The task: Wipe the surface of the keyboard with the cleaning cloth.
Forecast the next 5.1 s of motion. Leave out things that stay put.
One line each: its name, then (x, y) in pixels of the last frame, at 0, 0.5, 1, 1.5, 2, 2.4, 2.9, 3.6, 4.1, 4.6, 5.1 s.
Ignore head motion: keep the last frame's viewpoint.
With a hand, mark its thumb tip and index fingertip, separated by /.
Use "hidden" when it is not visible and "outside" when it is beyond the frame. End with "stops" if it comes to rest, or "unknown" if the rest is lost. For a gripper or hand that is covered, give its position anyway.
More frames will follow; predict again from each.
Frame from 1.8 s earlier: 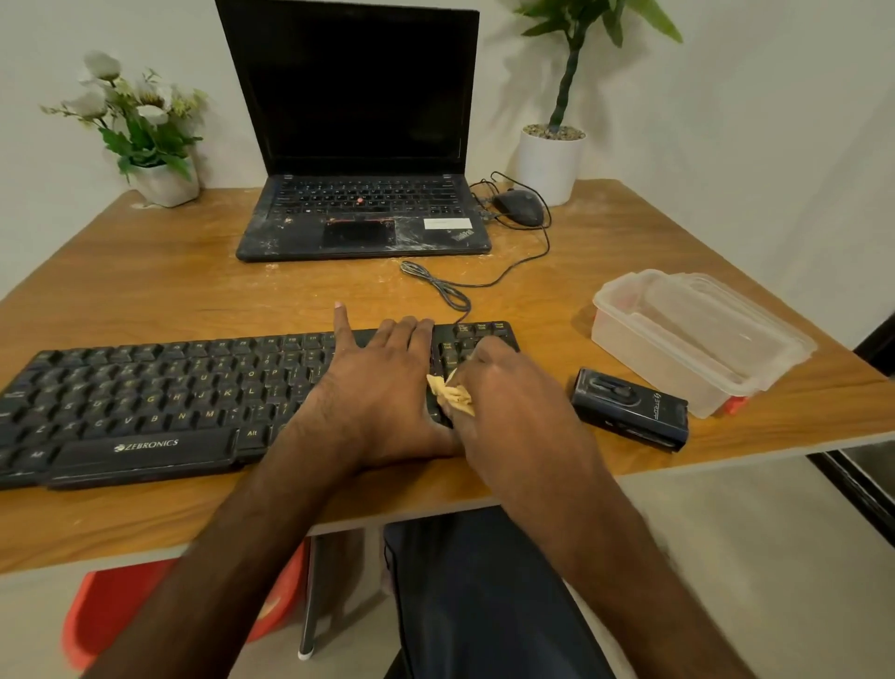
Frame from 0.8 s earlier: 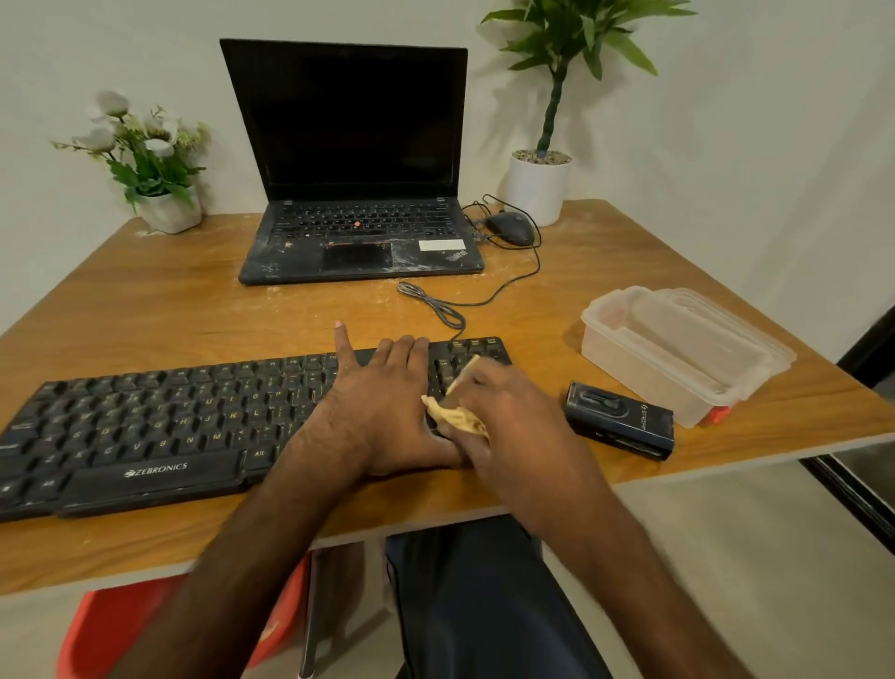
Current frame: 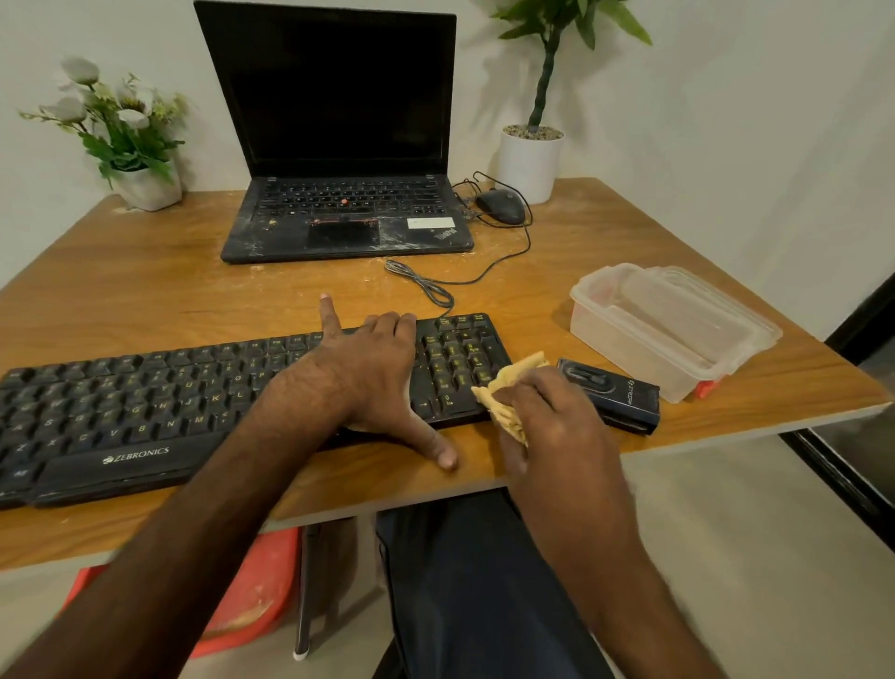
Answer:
yellow cleaning cloth: (506, 396) (439, 398) (447, 406) (435, 358) (461, 298) (441, 310) (417, 329) (417, 365) (416, 336) (405, 317) (418, 309)
black Zebronics keyboard: (252, 405) (248, 402) (246, 403) (248, 404) (251, 402) (253, 403) (267, 396) (248, 415) (246, 417) (251, 412) (256, 412)
left hand: (450, 460)/(412, 313) (449, 461)/(411, 314) (452, 461)/(413, 312) (455, 462)/(413, 315) (457, 462)/(411, 312) (459, 458)/(396, 315) (397, 460)/(338, 317) (409, 456)/(334, 319) (411, 454)/(334, 319) (377, 462)/(298, 324) (378, 454)/(296, 322)
right hand: (497, 452)/(494, 402) (427, 396)/(403, 370) (437, 414)/(414, 385) (431, 362)/(421, 324) (453, 292)/(461, 282) (445, 311)/(440, 287) (415, 331)/(404, 299) (417, 370)/(385, 338) (425, 346)/(391, 311) (406, 320)/(405, 289) (428, 309)/(407, 281)

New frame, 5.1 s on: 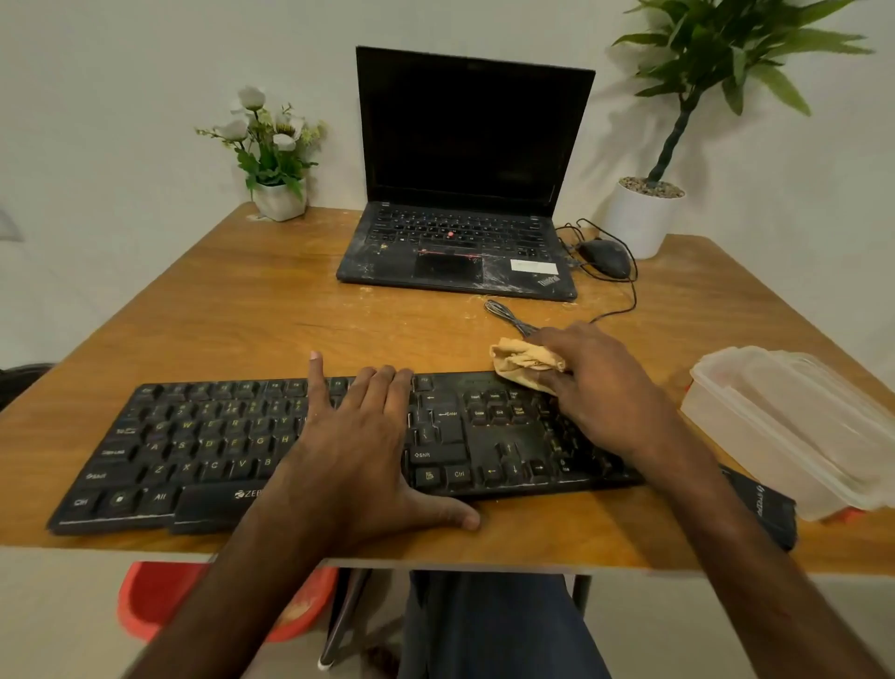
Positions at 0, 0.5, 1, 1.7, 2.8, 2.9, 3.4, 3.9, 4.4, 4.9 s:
yellow cleaning cloth: (526, 363) (515, 400) (468, 453) (542, 415) (509, 428) (545, 421) (528, 430) (538, 417) (542, 412) (485, 408)
black Zebronics keyboard: (364, 442) (355, 444) (360, 447) (357, 450) (419, 413) (419, 415) stops
left hand: (478, 513)/(407, 357) (478, 517)/(407, 359) (481, 513)/(405, 360) (485, 512)/(406, 360) (530, 463)/(461, 337) (530, 471)/(460, 337) (530, 474)/(459, 339) (525, 478)/(468, 333) (523, 472)/(470, 330) (520, 472)/(469, 334)
right hand: (537, 365)/(518, 333) (511, 422)/(521, 347) (488, 488)/(449, 441) (555, 444)/(527, 387) (521, 452)/(488, 413) (549, 435)/(523, 388) (529, 514)/(512, 465) (540, 434)/(529, 383) (518, 424)/(515, 393) (485, 433)/(465, 395)

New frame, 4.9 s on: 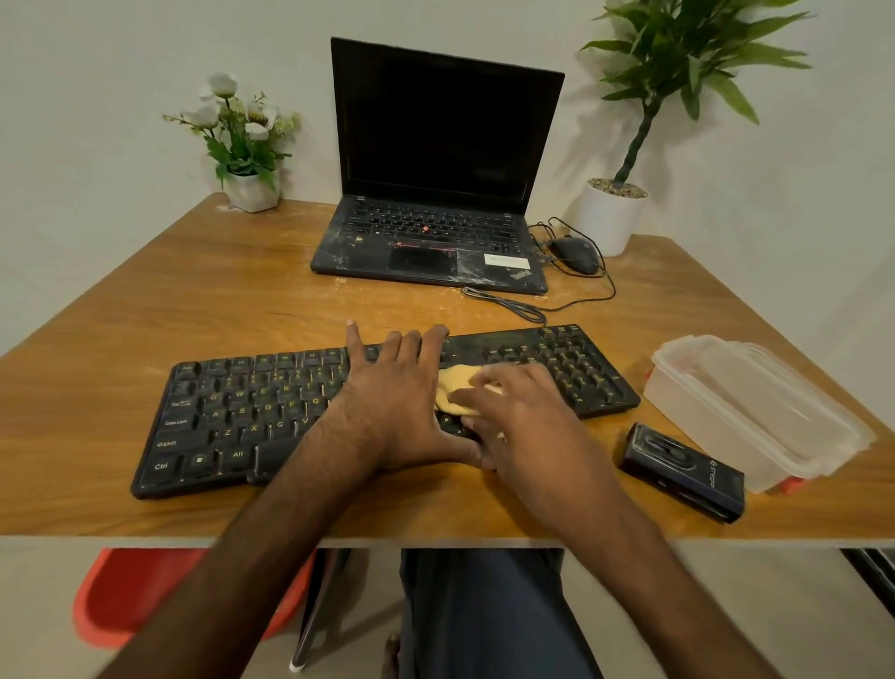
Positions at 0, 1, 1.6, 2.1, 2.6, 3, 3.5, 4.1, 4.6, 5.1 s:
yellow cleaning cloth: (459, 389) (489, 379) (505, 374) (475, 376) (473, 394) (468, 391) (491, 390) (498, 394) (489, 356) (475, 346)
left hand: (492, 451)/(443, 321) (495, 454)/(445, 322) (497, 456)/(446, 323) (495, 454)/(446, 318) (496, 455)/(446, 317) (497, 452)/(444, 317) (500, 451)/(442, 317) (499, 449)/(442, 317) (509, 445)/(448, 314) (509, 442)/(449, 314)
right hand: (459, 413)/(439, 377) (474, 366)/(494, 345) (514, 410)/(495, 355) (474, 402)/(456, 356) (483, 422)/(460, 406) (474, 434)/(453, 413) (485, 416)/(468, 380) (498, 479)/(497, 439) (491, 362)/(480, 332) (474, 367)/(461, 347)

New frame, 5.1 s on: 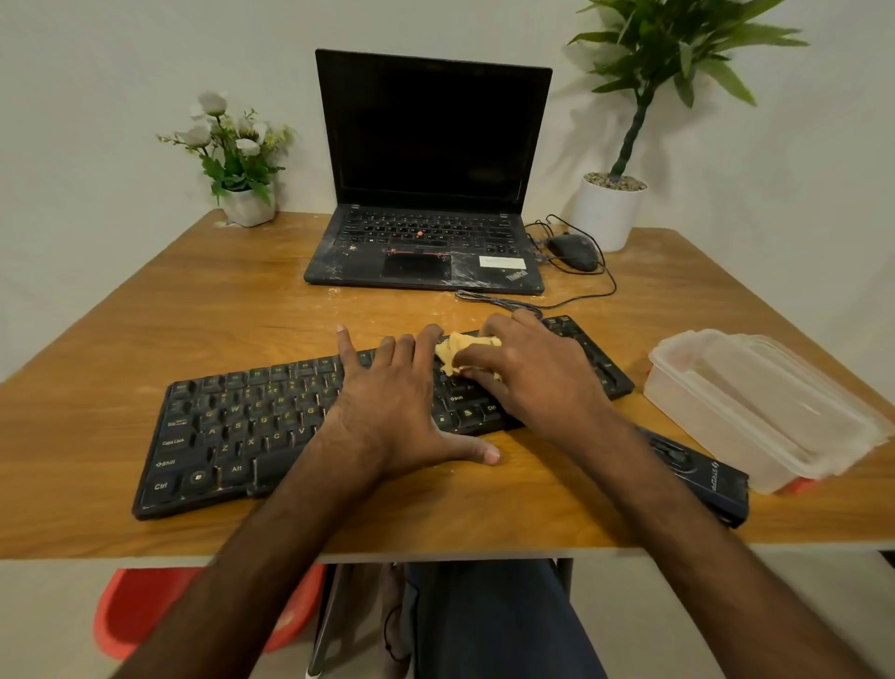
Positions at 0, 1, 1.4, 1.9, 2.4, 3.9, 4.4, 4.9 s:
yellow cleaning cloth: (464, 351) (460, 323) (450, 328) (457, 306) (438, 315) (458, 357) (482, 371) (403, 395)
black Zebronics keyboard: (389, 407) (415, 384) stops
left hand: (499, 450)/(437, 320) (398, 318)/(399, 328) (388, 326)/(388, 339) (386, 334)/(386, 340) (379, 331)/(381, 342) (386, 337)/(376, 347) stops
right hand: (463, 373)/(452, 353) (455, 333)/(446, 309) (441, 349)/(432, 335) (446, 315)/(447, 296) (433, 314)/(434, 293) (461, 366)/(451, 338) (471, 380)/(480, 337) (389, 418)/(397, 391)

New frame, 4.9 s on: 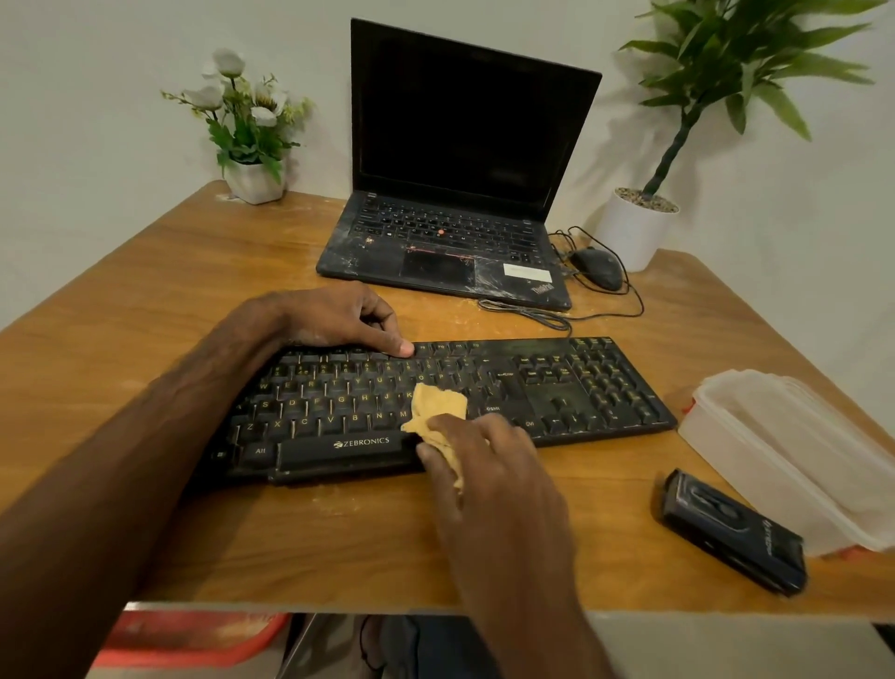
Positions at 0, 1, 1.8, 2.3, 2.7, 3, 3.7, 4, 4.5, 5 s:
yellow cleaning cloth: (436, 420) (472, 418) (416, 416) (441, 426) (427, 424) (312, 440) (420, 440) (306, 469) (367, 440) (351, 440)
black Zebronics keyboard: (438, 403) (439, 400) (441, 389) (445, 388) (441, 388) (442, 389) stops
left hand: (410, 349)/(392, 354) (411, 350)/(395, 354) (247, 318)/(297, 345) (248, 315)/(302, 344) (249, 317)/(301, 342) (244, 313)/(298, 342) (252, 324)/(300, 342) (266, 337)/(309, 345) (266, 335)/(305, 344) (257, 329)/(303, 348)
right hand: (422, 447)/(427, 413) (455, 447)/(462, 411) (401, 422)/(418, 377) (434, 438)/(449, 393) (417, 442)/(414, 402) (296, 487)/(315, 457) (422, 484)/(414, 451) (343, 515)/(320, 483) (369, 475)/(360, 445) (344, 478)/(348, 447)

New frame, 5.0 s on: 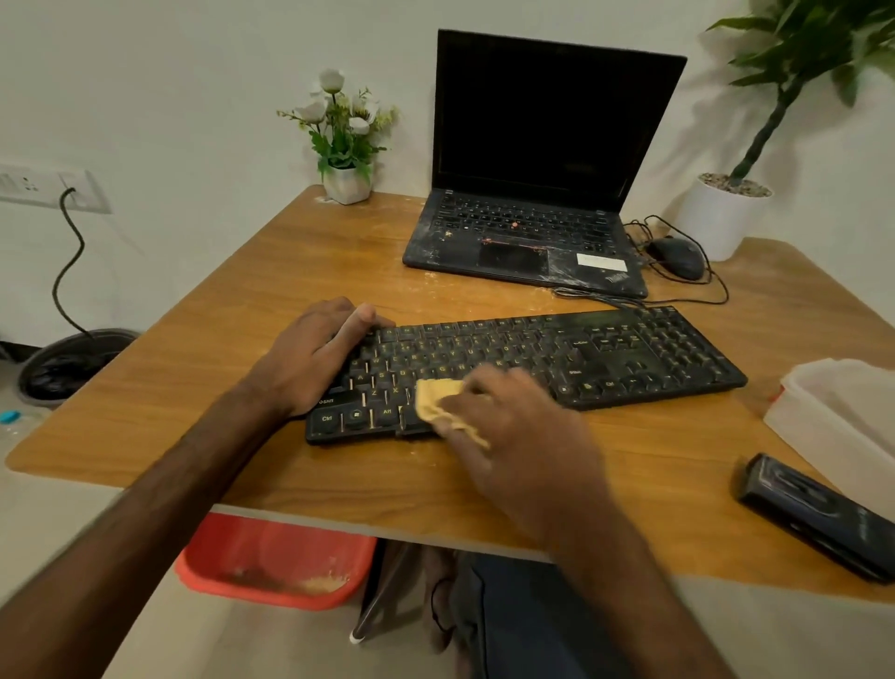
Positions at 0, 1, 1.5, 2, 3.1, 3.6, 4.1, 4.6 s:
yellow cleaning cloth: (443, 403) (381, 410) (375, 415) (385, 380) (327, 414) (344, 412) (372, 404) (385, 400)
black Zebronics keyboard: (527, 365) (533, 366) (534, 366) (534, 367) (556, 365) stops
left hand: (366, 307)/(398, 326) (348, 288)/(393, 329) (350, 290)/(392, 328) (341, 279)/(378, 333) (371, 319)/(358, 345) stops
right hand: (439, 434)/(440, 410) (373, 428)/(390, 407) (368, 409)/(384, 376) (364, 375)/(377, 343) (319, 417)/(320, 396) (348, 415)/(337, 403) (370, 412)/(359, 395) (384, 414)/(373, 395)

